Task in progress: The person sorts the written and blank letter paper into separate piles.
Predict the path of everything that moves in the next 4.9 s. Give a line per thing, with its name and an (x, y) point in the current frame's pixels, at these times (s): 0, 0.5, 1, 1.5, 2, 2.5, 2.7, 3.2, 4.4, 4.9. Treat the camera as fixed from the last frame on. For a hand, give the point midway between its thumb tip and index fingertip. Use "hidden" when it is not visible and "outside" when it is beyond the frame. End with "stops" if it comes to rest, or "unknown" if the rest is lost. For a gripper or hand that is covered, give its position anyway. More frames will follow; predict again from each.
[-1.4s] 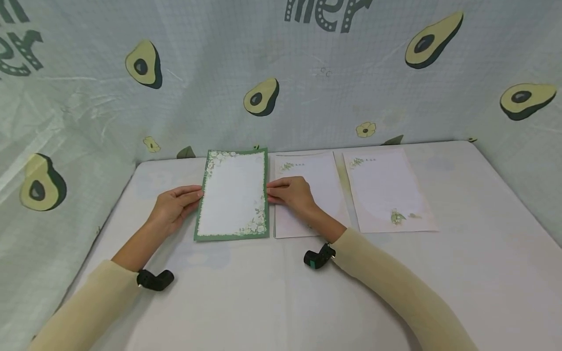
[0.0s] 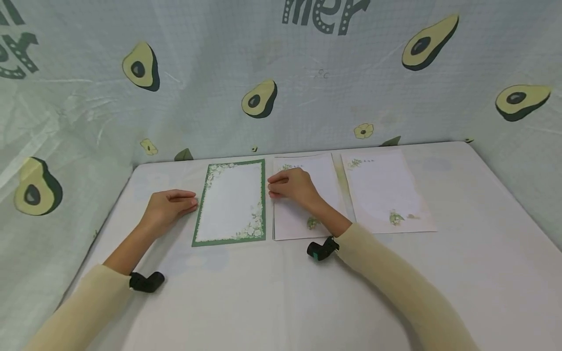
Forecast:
left hand: (192, 197) (206, 194) (244, 193) (265, 194) (269, 194) (271, 192) (274, 190) stops
right hand: (266, 185) (307, 181) (340, 183) (338, 188) (336, 190) (336, 188) (336, 187) (338, 185) (340, 187) (342, 187)

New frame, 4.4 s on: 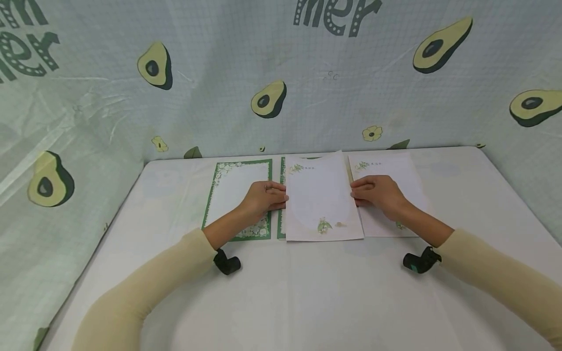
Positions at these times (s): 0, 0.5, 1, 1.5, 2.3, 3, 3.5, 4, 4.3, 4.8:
pink floral letter paper: (321, 197) (321, 196) (322, 194) (320, 196) (326, 185) (338, 180) (347, 179) (357, 179) (363, 178) (375, 175)
left hand: (283, 193) (284, 192) (284, 191) (284, 193) (286, 187) (297, 182) (306, 182) (315, 181) (320, 180) (332, 177)
right hand: (348, 189) (349, 189) (350, 188) (348, 189) (355, 182) (369, 178) (380, 179) (390, 179) (397, 178) (410, 176)

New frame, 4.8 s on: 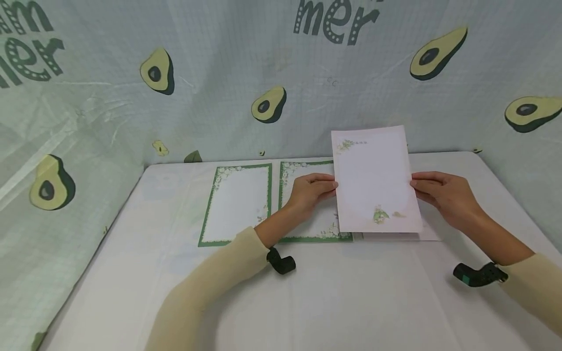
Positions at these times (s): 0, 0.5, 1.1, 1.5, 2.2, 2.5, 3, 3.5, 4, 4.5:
pink floral letter paper: (374, 179) (383, 182) (389, 184) (393, 185) (397, 185) (396, 187) (395, 190) (394, 193) stops
left hand: (332, 181) (340, 184) (348, 185) (352, 185) (356, 186) (357, 188) stops
right hand: (408, 180) (416, 180) (421, 181) (424, 181) (426, 183) (424, 185) (422, 187) stops

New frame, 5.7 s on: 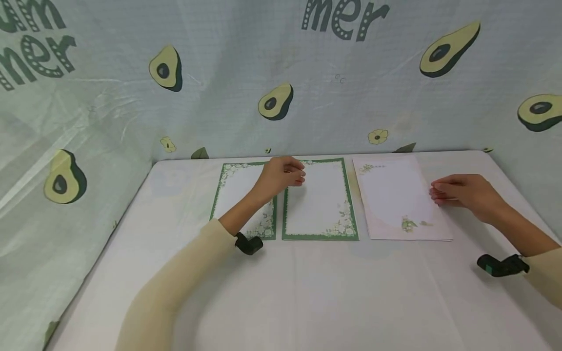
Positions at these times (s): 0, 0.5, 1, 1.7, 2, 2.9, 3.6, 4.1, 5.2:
left hand: (300, 172) (282, 177) (274, 187) (275, 191) (279, 193) (283, 192) stops
right hand: (430, 185) (400, 190) (377, 194) (353, 197) (350, 196) stops

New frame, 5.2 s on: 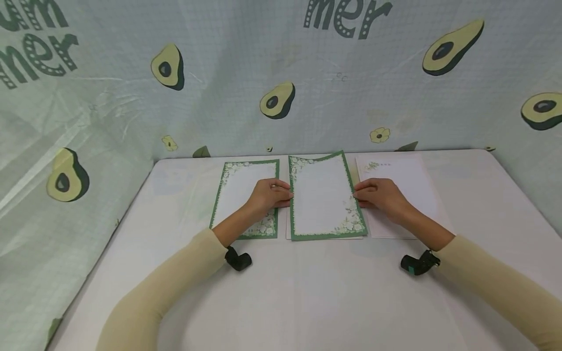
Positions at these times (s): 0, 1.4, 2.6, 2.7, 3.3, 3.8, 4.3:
green-bordered letter paper: (324, 196) (320, 180) (305, 175) (304, 175) (297, 175) (294, 175) (292, 178)
left hand: (287, 191) (283, 181) (268, 177) (266, 178) (260, 178) (256, 178) (255, 179)
right hand: (351, 192) (349, 180) (336, 176) (334, 176) (326, 175) (323, 176) (322, 179)

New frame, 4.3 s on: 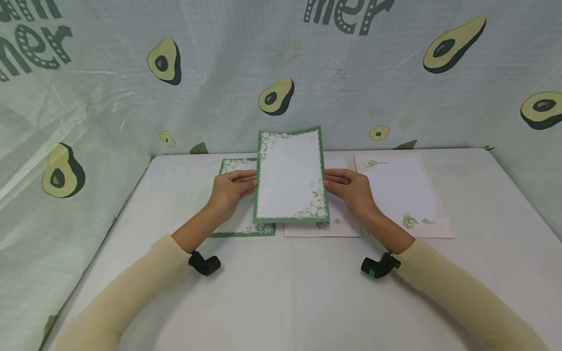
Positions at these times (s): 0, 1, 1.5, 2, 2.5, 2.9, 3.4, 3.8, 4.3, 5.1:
green-bordered letter paper: (291, 175) (278, 175) (265, 178) (257, 178) (252, 181) (251, 181) (248, 187) (244, 189) (242, 192) (243, 195)
left hand: (253, 177) (240, 176) (227, 179) (219, 179) (216, 181) (214, 181) (213, 184) (210, 185) (210, 185) (210, 194)
right hand: (321, 177) (308, 176) (295, 178) (287, 178) (282, 179) (280, 182) (275, 186) (271, 188) (267, 191) (268, 193)

